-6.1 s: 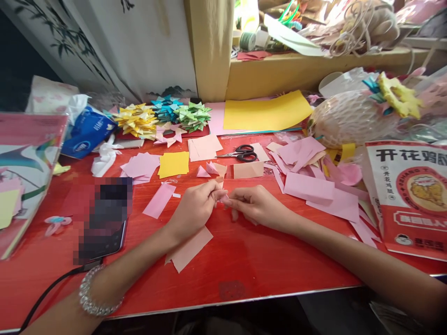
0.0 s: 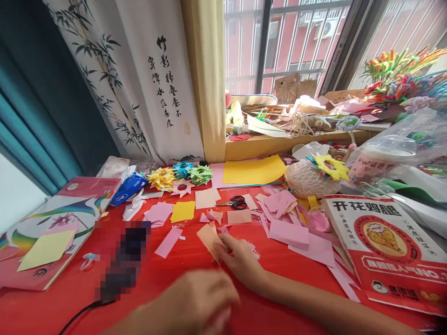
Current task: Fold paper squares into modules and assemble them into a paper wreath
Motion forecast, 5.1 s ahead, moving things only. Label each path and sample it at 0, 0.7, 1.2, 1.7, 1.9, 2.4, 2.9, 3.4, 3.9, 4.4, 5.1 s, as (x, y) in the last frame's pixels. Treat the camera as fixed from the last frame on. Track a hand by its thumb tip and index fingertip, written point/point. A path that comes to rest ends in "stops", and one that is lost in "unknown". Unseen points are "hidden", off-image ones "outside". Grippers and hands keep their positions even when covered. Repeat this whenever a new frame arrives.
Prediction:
peach paper sheet: (211, 239) (218, 229) (221, 233) (223, 234) (223, 235) (223, 236) (224, 236) (222, 240) (222, 236) stops
right hand: (216, 246)/(215, 251) (222, 225)/(216, 225) (223, 223)/(217, 226) (225, 222)/(219, 228) (223, 222)/(221, 231) (222, 223)/(219, 232) (220, 226)/(218, 234) (217, 234)/(219, 244) (218, 230)/(217, 236) stops

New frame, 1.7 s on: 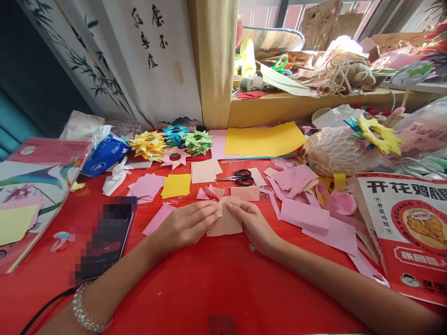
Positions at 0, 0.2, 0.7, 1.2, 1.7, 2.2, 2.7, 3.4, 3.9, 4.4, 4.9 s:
peach paper sheet: (225, 218) (225, 219) (225, 220) (226, 220) (223, 225) (223, 219) (224, 218) (223, 219) (221, 223) (218, 225) (220, 230)
left hand: (210, 222)/(222, 216) (211, 223)/(224, 218) (211, 223)/(222, 217) (211, 224)/(220, 222) (216, 208)/(214, 216) (216, 208)/(213, 220) (216, 210)/(212, 224) (216, 209)/(216, 214) (214, 205)/(218, 209) (211, 206)/(218, 210) (213, 207)/(214, 217)
right hand: (228, 202)/(220, 210) (225, 203)/(222, 213) (224, 205)/(219, 215) (221, 208)/(219, 217) (218, 217)/(219, 228) (219, 213)/(216, 218) (221, 210)/(216, 216) (220, 210)/(220, 216) (227, 206)/(216, 199) (226, 212)/(212, 206) (223, 211)/(215, 211)

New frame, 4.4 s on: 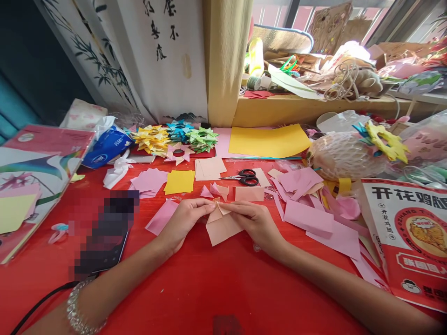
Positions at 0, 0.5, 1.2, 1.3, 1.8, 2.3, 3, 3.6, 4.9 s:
peach paper sheet: (223, 224) (226, 229) (227, 225) (226, 224) (227, 224) (228, 226) (226, 227) (231, 206) (225, 221)
left hand: (218, 204)/(224, 209) (219, 205)/(220, 216) (223, 209)/(219, 217) (222, 209)/(219, 216) (223, 210)/(221, 219) (225, 213)/(216, 222) (221, 208)/(214, 220) (223, 210)/(219, 216) (218, 202)/(220, 213)
right hand: (232, 211)/(218, 204) (230, 210)/(222, 210) (227, 207)/(217, 207) (227, 208)/(217, 209) (227, 206)/(224, 217) (227, 207)/(225, 218) (228, 209)/(231, 222) (227, 211)/(227, 204) (232, 212)/(219, 208)

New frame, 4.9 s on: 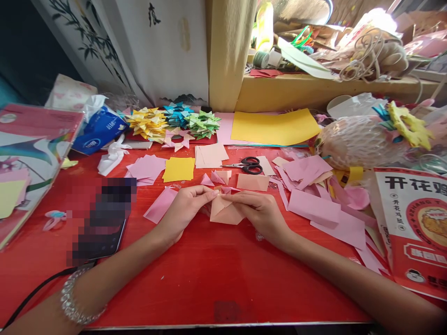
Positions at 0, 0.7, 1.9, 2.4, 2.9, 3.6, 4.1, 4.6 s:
peach paper sheet: (226, 209) (228, 211) (225, 219) (232, 187) (228, 198) (230, 206) (231, 208) (228, 198)
left hand: (220, 189)/(221, 201) (224, 197)/(222, 205) (226, 198)/(221, 208) (220, 190)/(216, 198) (222, 194)/(218, 196) (220, 196)/(228, 193) (225, 199)/(229, 195) (222, 194)/(219, 193)
right hand: (235, 200)/(221, 196) (231, 196)/(221, 198) (226, 205)/(234, 216) (234, 192)/(230, 199) (230, 199)/(228, 210) (238, 192)/(227, 189) (235, 193)/(227, 188) (233, 192)/(226, 190)

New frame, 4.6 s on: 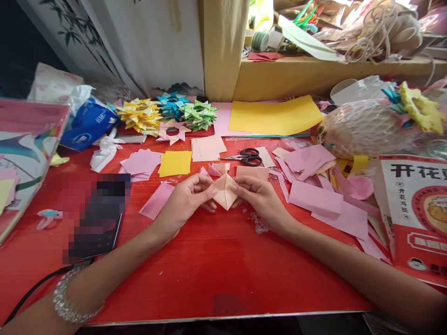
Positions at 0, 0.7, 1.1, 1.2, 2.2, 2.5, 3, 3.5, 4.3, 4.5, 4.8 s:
peach paper sheet: (226, 192) (220, 189) (220, 205) (215, 203) (222, 195) (223, 197) (220, 203) (223, 188) (224, 188) (224, 188) (222, 191)
left hand: (219, 188)/(216, 187) (215, 186)/(219, 172) (225, 193)/(225, 186) (225, 193)/(223, 196) (224, 193)/(219, 201) (221, 192)/(220, 202) (222, 192)/(221, 198) (217, 189)/(219, 183) (217, 190)/(223, 186) (219, 190)/(223, 188) (221, 189)/(221, 192)
right hand: (231, 186)/(224, 184) (229, 191)/(235, 189) (227, 193)/(227, 197) (225, 197)/(226, 202) (227, 193)/(225, 197) (228, 192)/(228, 198) (225, 196)/(227, 203) (230, 186)/(230, 181) (234, 184)/(232, 184) (234, 185)/(231, 185) (231, 189)/(229, 190)

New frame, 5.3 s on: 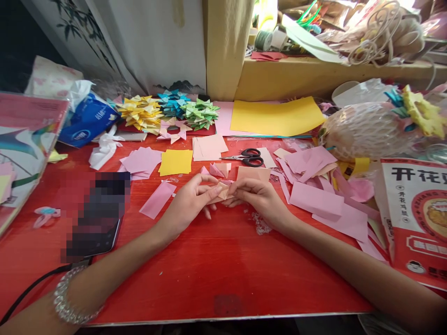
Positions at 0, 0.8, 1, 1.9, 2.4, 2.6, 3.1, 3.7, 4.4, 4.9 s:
peach paper sheet: (223, 193) (225, 196) (223, 188) (231, 196) (224, 189) (224, 192) (224, 198) (220, 207) (225, 190) (228, 182)
left hand: (223, 187)/(220, 187) (228, 196)/(225, 208) (224, 191)/(220, 198) (226, 202)/(237, 184) (220, 192)/(226, 187) (223, 189)/(226, 191) (227, 194)/(224, 202) (229, 201)/(222, 215) (220, 187)/(218, 198) (207, 176)/(211, 183)
right hand: (233, 190)/(231, 194) (231, 190)/(230, 198) (229, 190)/(227, 187) (232, 196)/(232, 212) (231, 193)/(225, 188) (224, 202)/(223, 205) (225, 202)/(232, 217) (222, 214)/(225, 224) (230, 195)/(230, 209) (234, 188)/(233, 201)

